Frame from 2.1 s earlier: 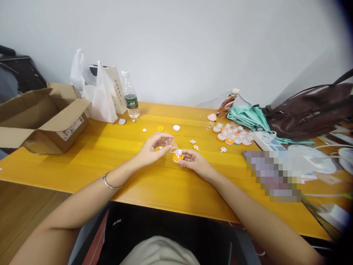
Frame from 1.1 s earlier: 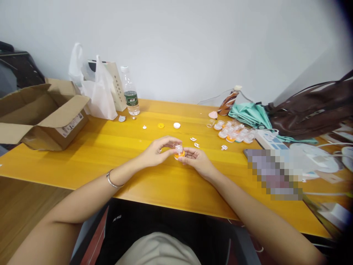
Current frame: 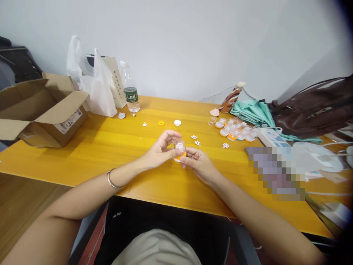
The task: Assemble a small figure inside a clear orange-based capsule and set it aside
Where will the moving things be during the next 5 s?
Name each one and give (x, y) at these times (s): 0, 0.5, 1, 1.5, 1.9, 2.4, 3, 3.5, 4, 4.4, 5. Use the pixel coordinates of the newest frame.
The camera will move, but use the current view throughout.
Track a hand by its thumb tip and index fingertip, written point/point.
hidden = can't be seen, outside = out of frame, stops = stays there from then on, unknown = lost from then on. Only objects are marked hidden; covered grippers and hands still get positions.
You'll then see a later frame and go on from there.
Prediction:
left hand: (180, 152)/(181, 138) (181, 151)/(174, 143) (178, 150)/(181, 143) (178, 149)/(181, 143) (180, 151)/(186, 141) (177, 149)/(186, 141) (176, 147)/(185, 139) (177, 148)/(180, 142) (174, 146)/(183, 141) (180, 151)/(174, 142) (179, 154)/(179, 145)

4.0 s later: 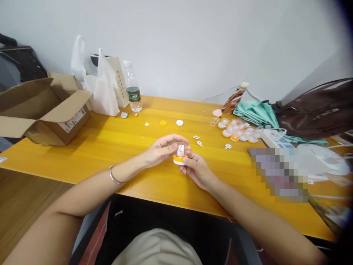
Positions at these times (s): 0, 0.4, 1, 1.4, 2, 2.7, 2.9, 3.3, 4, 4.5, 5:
left hand: (177, 146)/(185, 141) (183, 151)/(177, 142) (182, 154)/(181, 145) (181, 150)/(182, 142) (179, 151)/(183, 144) (176, 148)/(181, 147) (173, 150)/(180, 145) (177, 152)/(185, 146) (176, 149)/(181, 145) (179, 152)/(183, 146) (176, 151)/(183, 148)
right hand: (182, 159)/(179, 158) (176, 159)/(175, 153) (177, 159)/(179, 151) (178, 157)/(177, 155) (179, 159)/(177, 158) (178, 160)/(176, 156) (179, 160)/(176, 154) (178, 160)/(177, 152) (179, 160)/(178, 155) (178, 159)/(179, 151) (178, 161)/(176, 156)

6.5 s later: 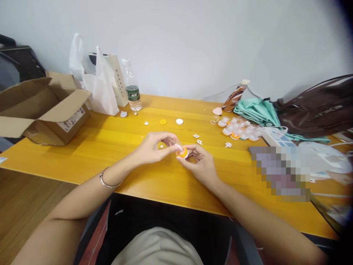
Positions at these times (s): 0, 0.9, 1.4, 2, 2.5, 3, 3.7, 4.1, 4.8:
orange capsule base with small white figure: (182, 153) (179, 158) (179, 158) (180, 156) (175, 157) (179, 157) stops
clear capsule dome: (178, 149) (177, 151) (177, 152) (176, 150) (171, 152) (173, 152) (177, 151) stops
left hand: (179, 148)/(179, 145) (174, 150)/(183, 145) (177, 153)/(181, 147) (180, 153)/(181, 147) (181, 155)/(175, 151) (180, 151)/(168, 151) (181, 154)/(177, 147) (179, 156)/(178, 148) (176, 155)/(187, 140)
right hand: (178, 158)/(182, 149) (177, 161)/(177, 156) (177, 162)/(178, 157) (177, 160)/(177, 154) (174, 163)/(173, 157) (176, 163)/(174, 153) stops

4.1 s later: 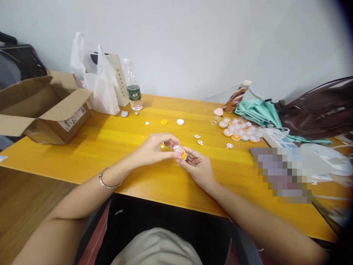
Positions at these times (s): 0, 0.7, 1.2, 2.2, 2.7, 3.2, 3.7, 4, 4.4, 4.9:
left hand: (180, 157)/(179, 148) (178, 155)/(189, 140) (176, 149)/(190, 147) (176, 141)/(185, 133) (181, 147)/(185, 137) (182, 151)/(180, 141) (179, 143)/(187, 137) (179, 146)/(186, 140) (180, 149)/(185, 141) (178, 147)/(189, 141)
right hand: (177, 161)/(178, 150) (178, 161)/(177, 152) (179, 160)/(177, 156) (184, 154)/(179, 156) (184, 152)/(180, 154) (182, 156)/(179, 154) (186, 153)/(181, 156) (186, 156)/(180, 159) (182, 157)/(179, 156) (184, 157)/(180, 160)

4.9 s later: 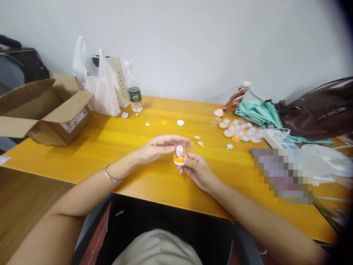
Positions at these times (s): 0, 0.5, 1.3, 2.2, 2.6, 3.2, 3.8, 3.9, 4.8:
left hand: (177, 148)/(188, 142) (178, 148)/(182, 136) (178, 148)/(184, 127) (177, 147)/(183, 132) (179, 147)/(186, 137) (177, 148)/(182, 134) (180, 150)/(185, 148) (180, 157)/(187, 148) (186, 156)/(188, 152)
right hand: (183, 158)/(179, 161) (180, 159)/(177, 158) (182, 157)/(178, 156) (182, 158)/(178, 157) (182, 157)/(179, 157) (183, 158)/(179, 157) (184, 160)/(181, 164) (186, 160)/(181, 162) (192, 148)/(175, 161)

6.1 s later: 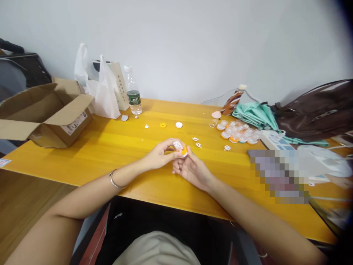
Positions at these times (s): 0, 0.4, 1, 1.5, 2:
orange capsule base with small white figure: (184, 152) (178, 156) (220, 129) (212, 130) (211, 130)
clear capsule dome: (178, 146) (180, 152) (224, 126) (216, 126) (213, 126)
left hand: (183, 153)/(185, 148) (182, 162)/(181, 141) (178, 166)/(182, 152) (178, 186)/(187, 161) (168, 139)/(170, 139)
right hand: (187, 145)/(178, 156) (180, 153)/(180, 149) (230, 122)/(226, 126) (213, 126)/(214, 123) (199, 154)/(200, 157)

